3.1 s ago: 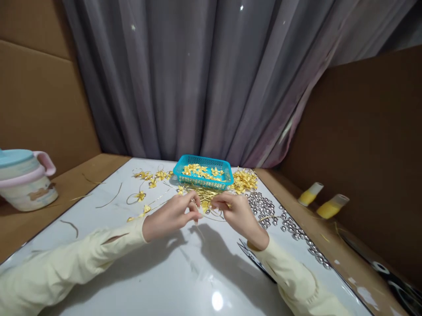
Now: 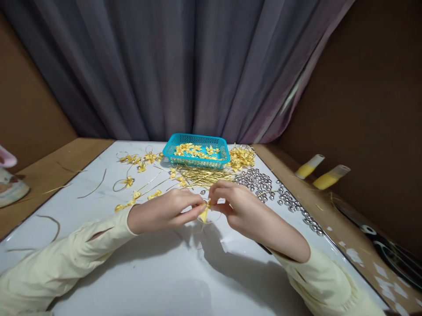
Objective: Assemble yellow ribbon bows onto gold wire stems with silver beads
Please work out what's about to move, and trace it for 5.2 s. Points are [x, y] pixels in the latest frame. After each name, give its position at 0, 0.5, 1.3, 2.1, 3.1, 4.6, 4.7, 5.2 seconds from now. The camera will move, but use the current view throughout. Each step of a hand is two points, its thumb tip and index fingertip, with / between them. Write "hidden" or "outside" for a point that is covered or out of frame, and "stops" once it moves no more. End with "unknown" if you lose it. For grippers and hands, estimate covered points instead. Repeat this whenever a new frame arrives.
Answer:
yellow ribbon bow with gold loop and silver bead: [205, 212] [205, 213] [203, 204] [200, 198] [197, 207] [203, 207] stops
sewing needle with thin thread: hidden hidden hidden hidden hidden [255, 180] [223, 203] [212, 203]
left hand: [205, 207]/[200, 217] [204, 208]/[199, 217] [204, 201]/[199, 210] [196, 199]/[191, 208] [197, 204]/[193, 213] [200, 203]/[200, 217] [202, 204]/[202, 216] [202, 199]/[203, 214]
right hand: [223, 205]/[212, 212] [223, 210]/[215, 219] [216, 206]/[208, 207] [207, 198]/[204, 207] [271, 155]/[257, 138] [259, 175]/[254, 181] [234, 208]/[227, 216] [220, 204]/[205, 209]

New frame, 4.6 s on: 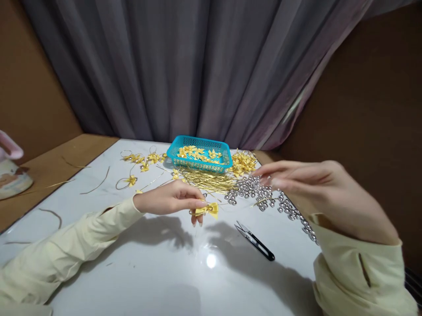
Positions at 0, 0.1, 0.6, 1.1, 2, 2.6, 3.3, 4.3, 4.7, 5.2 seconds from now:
yellow ribbon bow with gold loop and silver bead: [208, 210] [209, 210] [209, 209] [209, 208] [208, 206] [209, 198] [205, 183] [210, 190] [202, 175] [190, 162]
sewing needle with thin thread: [262, 185] [230, 206] [218, 205] [220, 214] [218, 204] [216, 202] [230, 196] [217, 199] [202, 225] [185, 263]
left hand: [206, 206]/[205, 219] [207, 206]/[207, 219] [208, 202]/[208, 216] [205, 203]/[204, 212] [204, 201]/[205, 209] [201, 201]/[208, 204] [198, 181]/[201, 189] [206, 189]/[205, 203] [199, 174]/[204, 184] [190, 160]/[193, 172]
right hand: [267, 180]/[260, 187] [242, 212]/[234, 219] [226, 208]/[211, 211] [220, 215]/[222, 227] [217, 202]/[229, 221] [215, 200]/[214, 218] [233, 198]/[223, 209] [222, 201]/[225, 226] [200, 227]/[210, 240] [189, 264]/[191, 274]

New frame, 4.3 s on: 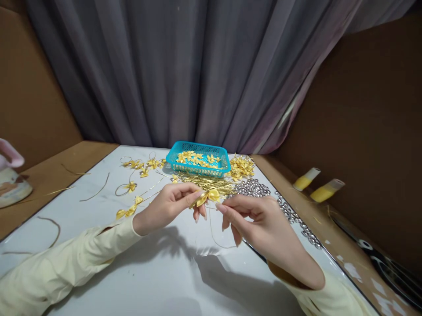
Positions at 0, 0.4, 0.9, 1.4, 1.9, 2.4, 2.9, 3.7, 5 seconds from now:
yellow ribbon bow with gold loop and silver bead: [208, 196] [200, 181] [188, 168] [203, 188] [208, 196] [192, 172] [187, 161] [209, 207] [209, 210]
sewing needle with thin thread: [215, 205] [200, 230] [184, 268] [219, 204] [219, 206] [193, 248] [206, 234] [226, 198] [213, 207]
left hand: [204, 195]/[203, 208] [197, 180]/[202, 190] [189, 166]/[191, 178] [201, 184]/[198, 202] [203, 191]/[195, 210] [191, 172]/[191, 182] [185, 164]/[184, 171] [203, 205]/[203, 214] [205, 208]/[205, 217]
right hand: [220, 206]/[223, 231] [199, 232]/[209, 244] [188, 269]/[190, 279] [224, 206]/[224, 225] [225, 210]/[227, 231] [199, 249]/[201, 264] [210, 236]/[212, 246] [233, 200]/[230, 210] [221, 207]/[213, 217]

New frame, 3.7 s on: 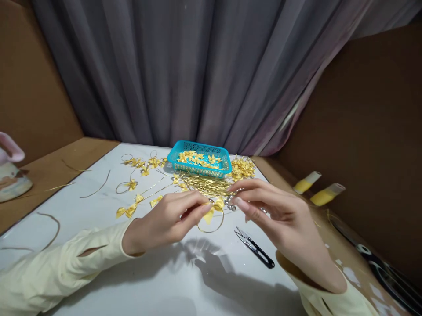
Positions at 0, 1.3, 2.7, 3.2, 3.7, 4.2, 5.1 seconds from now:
yellow ribbon bow with gold loop and silver bead: [213, 208] [213, 212] [212, 211] [214, 211] [212, 210] [214, 211] [214, 217]
sewing needle with thin thread: [231, 200] [217, 208] [217, 208] [221, 206] [219, 204] [237, 202] [224, 217]
left hand: [206, 206]/[206, 215] [208, 209]/[208, 218] [208, 209]/[211, 215] [209, 210]/[211, 219] [212, 208]/[211, 216] [211, 208]/[210, 219] [214, 210]/[213, 223]
right hand: [238, 202]/[235, 212] [225, 208]/[217, 219] [220, 207]/[212, 218] [222, 206]/[215, 215] [222, 206]/[213, 215] [243, 203]/[240, 216] [241, 215]/[227, 227]

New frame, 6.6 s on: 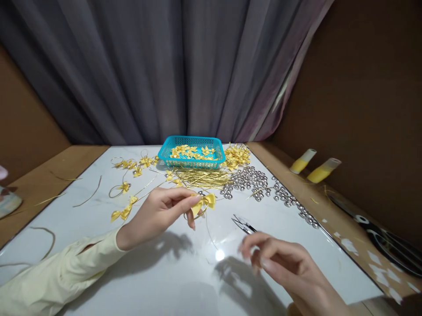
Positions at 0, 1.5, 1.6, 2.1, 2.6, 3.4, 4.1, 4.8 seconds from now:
yellow ribbon bow with gold loop and silver bead: [203, 203] [210, 217] [210, 217] [209, 216] [205, 201] [188, 178] [207, 218] [208, 225]
sewing needle with thin thread: hidden [218, 230] [218, 231] [217, 230] [206, 254] [191, 260] [219, 232] [229, 242]
left hand: [198, 199]/[199, 212] [209, 209]/[204, 229] [208, 209]/[203, 230] [207, 209]/[197, 228] [203, 197]/[195, 214] [179, 185]/[173, 188] [203, 208]/[195, 227] [204, 223]/[205, 234]
right hand: [257, 257]/[260, 277] [223, 235]/[219, 255] [222, 235]/[219, 256] [222, 234]/[216, 253] [210, 252]/[209, 274] [198, 271]/[204, 285] [224, 238]/[222, 261] [237, 244]/[229, 254]

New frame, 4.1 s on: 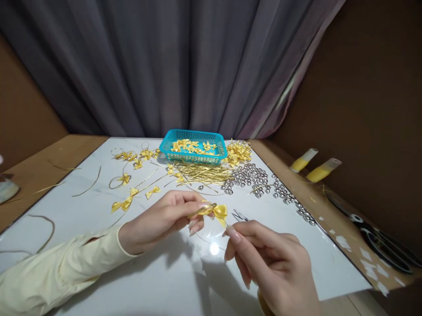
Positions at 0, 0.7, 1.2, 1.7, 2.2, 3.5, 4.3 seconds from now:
yellow ribbon bow with gold loop and silver bead: [214, 211] [214, 218] [213, 215] [215, 216] [213, 210] [211, 219] [214, 234]
sewing needle with thin thread: [225, 225] [236, 234] [228, 232] [243, 229] [224, 223] [218, 232] [227, 243]
left hand: [209, 201]/[202, 220] [210, 216]/[210, 227] [211, 210]/[214, 222] [213, 209]/[210, 223] [209, 203]/[208, 218] [208, 211]/[196, 229] [215, 228]/[200, 241]
right hand: [231, 231]/[228, 253] [244, 237]/[236, 246] [240, 239]/[228, 245] [251, 234]/[244, 239] [235, 231]/[225, 241] [228, 244]/[218, 251] [249, 249]/[223, 249]

